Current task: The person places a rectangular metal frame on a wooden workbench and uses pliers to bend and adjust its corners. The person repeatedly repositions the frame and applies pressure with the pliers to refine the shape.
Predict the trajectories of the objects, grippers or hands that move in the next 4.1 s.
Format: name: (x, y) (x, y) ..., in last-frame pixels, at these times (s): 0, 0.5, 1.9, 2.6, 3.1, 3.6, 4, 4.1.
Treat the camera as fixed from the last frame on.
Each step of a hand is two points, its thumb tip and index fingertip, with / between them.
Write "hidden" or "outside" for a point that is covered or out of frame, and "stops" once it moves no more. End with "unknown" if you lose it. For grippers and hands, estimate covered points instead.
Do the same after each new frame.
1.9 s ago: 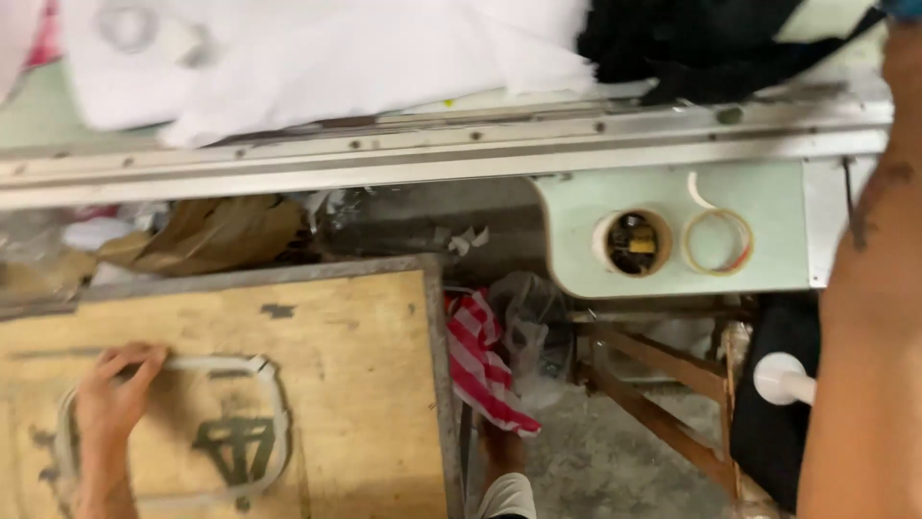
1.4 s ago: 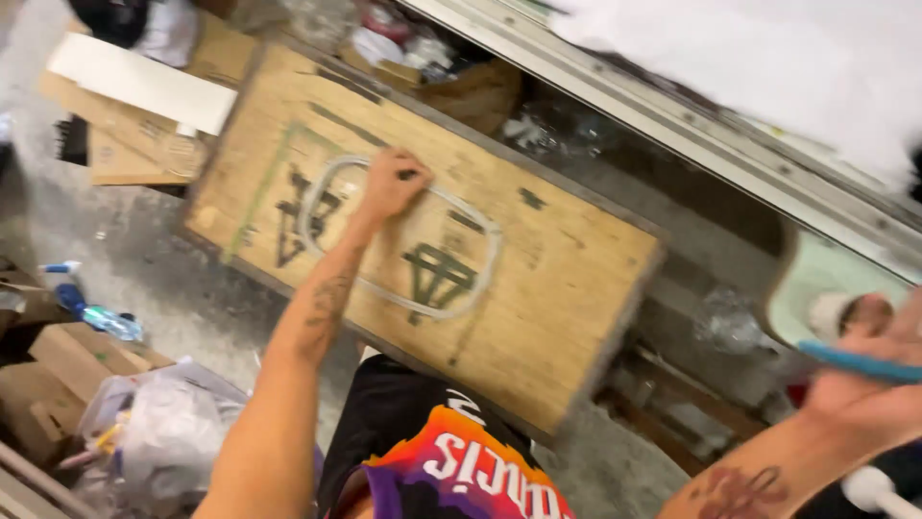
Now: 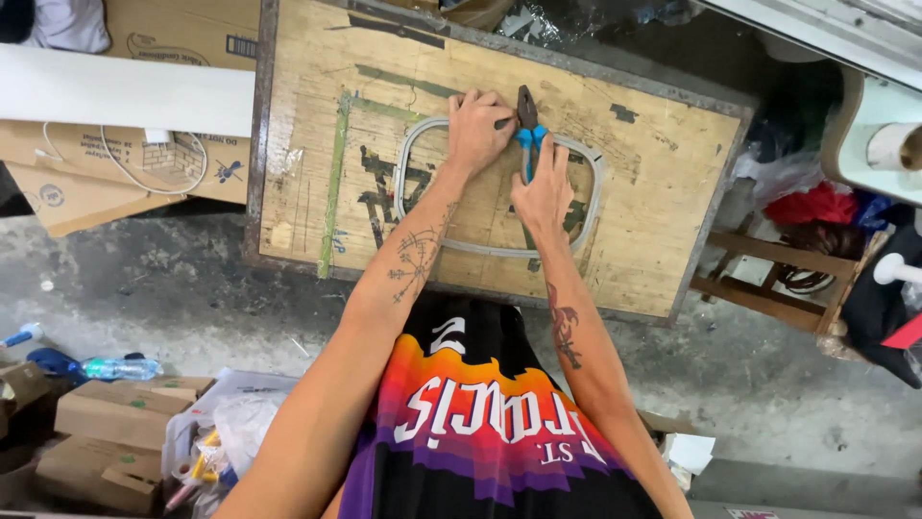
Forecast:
blue-handled pliers: (530, 133) (532, 131) (535, 124) (534, 123) (527, 123) (595, 164) (663, 239) (663, 239)
left hand: (518, 119)/(515, 122) (507, 118)/(518, 115) (510, 114)/(518, 113) (507, 110)/(519, 108) (504, 107)/(515, 107) (470, 116)/(486, 95) (417, 194)/(400, 173) (412, 184)/(401, 166)
right hand: (522, 167)/(548, 134) (525, 161)/(550, 128) (520, 160)/(549, 126) (511, 143)/(549, 120) (511, 144)/(546, 121) (571, 177)/(606, 169) (601, 228)/(634, 215) (582, 228)/(606, 209)

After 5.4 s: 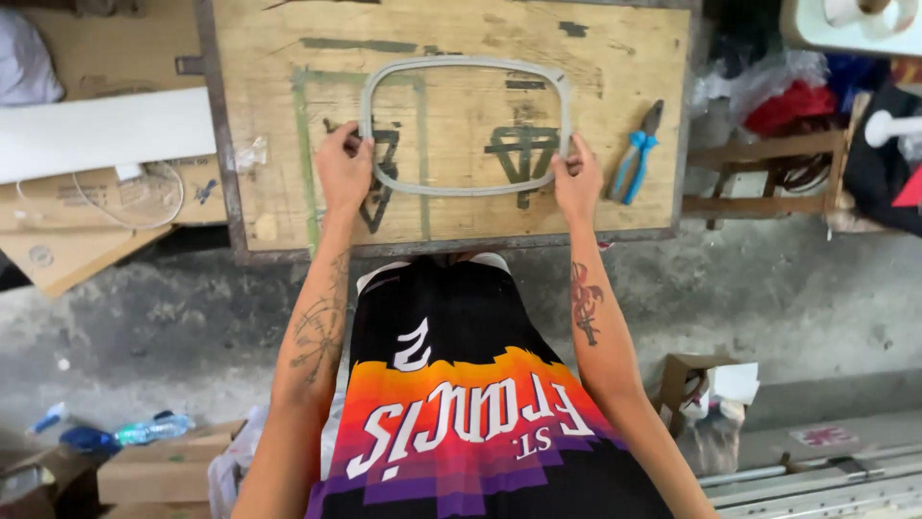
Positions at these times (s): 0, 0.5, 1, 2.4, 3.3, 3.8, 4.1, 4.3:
blue-handled pliers: (638, 150) (635, 142) (643, 142) (357, 172) (401, 244) (419, 258) (447, 174) (489, 188)
left hand: (368, 142)/(358, 124) (356, 146)/(342, 127) (385, 247)/(391, 245) (309, 143)/(332, 164) (285, 207)/(288, 189) (293, 182)/(298, 180) (296, 124)/(297, 120) (312, 116)/(317, 114)
right hand: (555, 155)/(574, 136) (598, 169)/(617, 153) (629, 147)/(638, 144) (299, 169)/(299, 185) (344, 234)/(335, 250) (373, 262)/(352, 259) (400, 189)/(417, 192) (438, 178)/(478, 182)

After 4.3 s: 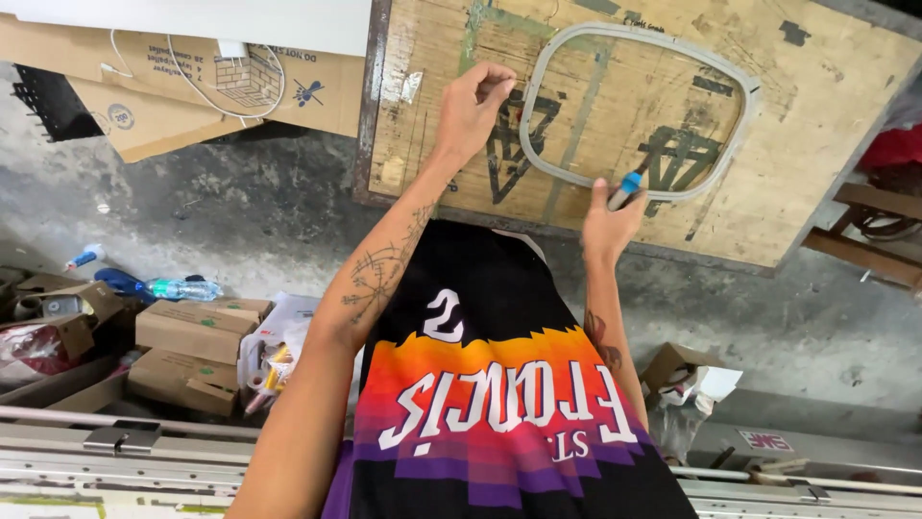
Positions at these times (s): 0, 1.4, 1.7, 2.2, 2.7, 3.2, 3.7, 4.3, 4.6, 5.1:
blue-handled pliers: (630, 186) (673, 212) (668, 205) (660, 200) (669, 208) (669, 206) (666, 206) (667, 207) (667, 207) (659, 209)
left hand: (510, 79)/(515, 78) (528, 83)/(539, 78) (535, 87)/(543, 82) (527, 88)/(534, 82) (530, 82)/(537, 69) (534, 83)/(541, 75) (532, 84)/(538, 74) (532, 86)/(542, 78) (532, 86)/(541, 78) (532, 82)/(543, 70)
right hand: (603, 176)/(637, 187) (653, 199)/(655, 208) (647, 197)/(650, 208) (640, 192)/(648, 206) (649, 193)/(653, 203) (648, 193)/(653, 206) (647, 192)/(654, 202) (645, 197)/(650, 207) (645, 196)/(650, 208) (639, 199)/(633, 202)

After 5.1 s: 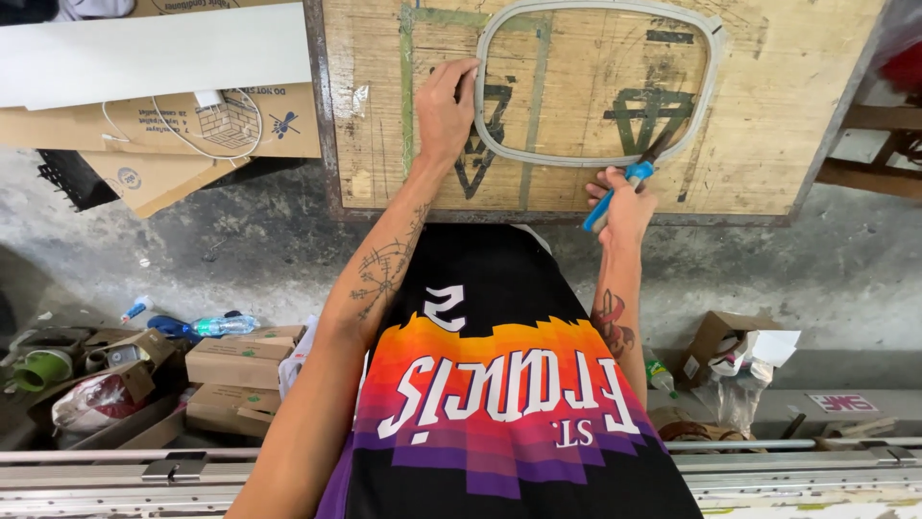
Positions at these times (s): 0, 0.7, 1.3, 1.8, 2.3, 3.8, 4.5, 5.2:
blue-handled pliers: (634, 176) (634, 177) (633, 176) (633, 175) (633, 175) (495, 100) stops
left hand: (472, 75)/(479, 61) (472, 77)/(477, 64) (473, 77)/(478, 65) (472, 75)/(477, 64) (472, 77)/(476, 66) (459, 80)/(448, 38) (459, 82)/(448, 41) (456, 86)/(443, 45)
right hand: (612, 169)/(607, 174) (611, 171)/(607, 175) (612, 171)/(606, 175) (611, 170)/(606, 173) (613, 169)/(607, 172) (491, 139)/(512, 96) (493, 130)/(507, 91) (498, 130)/(512, 93)

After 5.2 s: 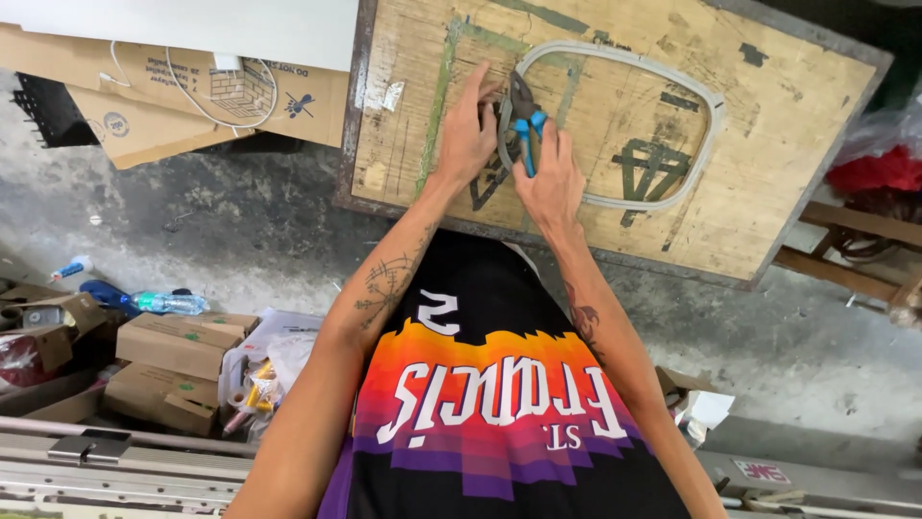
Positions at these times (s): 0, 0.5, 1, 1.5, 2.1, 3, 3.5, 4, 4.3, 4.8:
blue-handled pliers: (529, 123) (532, 114) (525, 119) (531, 117) (527, 126) (603, 173) (615, 207) (585, 180) (541, 119) (556, 85)
left hand: (492, 106)/(490, 67) (504, 125)/(493, 92) (506, 123)/(496, 94) (505, 123)/(497, 97) (504, 123)/(497, 98) (508, 136)/(499, 127) (512, 54)/(520, 56) (516, 59)/(523, 61) (486, 42)/(500, 48) (503, 93)/(510, 74)
right hand: (523, 155)/(544, 124) (521, 146)/(548, 111) (524, 148)/(546, 113) (526, 143)/(549, 108) (528, 147)/(544, 112) (581, 201)/(617, 178) (601, 220)/(609, 199) (574, 187)/(557, 184) (536, 144)/(521, 139) (555, 84)/(537, 106)

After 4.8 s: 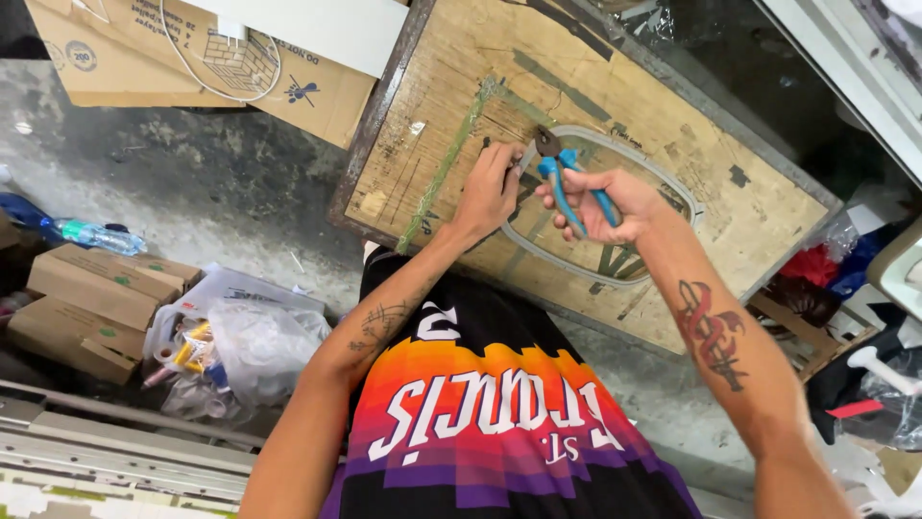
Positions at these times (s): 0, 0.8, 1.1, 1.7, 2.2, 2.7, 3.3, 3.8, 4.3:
blue-handled pliers: (566, 176) (570, 171) (702, 148) (565, 180) (597, 149) (592, 139) (583, 140) (563, 153) (672, 223)
left hand: (516, 166)/(527, 153) (500, 160)/(506, 136) (501, 167)/(511, 148) (541, 208)/(543, 176) (596, 197)/(596, 173) (573, 145)/(610, 134) (555, 136)/(586, 116) (471, 145)/(472, 118) (484, 200)/(494, 169)
right hand: (565, 175)/(544, 189) (562, 170)/(562, 191) (677, 188)/(661, 213) (576, 213)/(560, 190) (630, 184)/(601, 156) (594, 171)/(582, 115) (573, 171)/(571, 116) (580, 161)/(609, 181) (728, 278)/(733, 277)

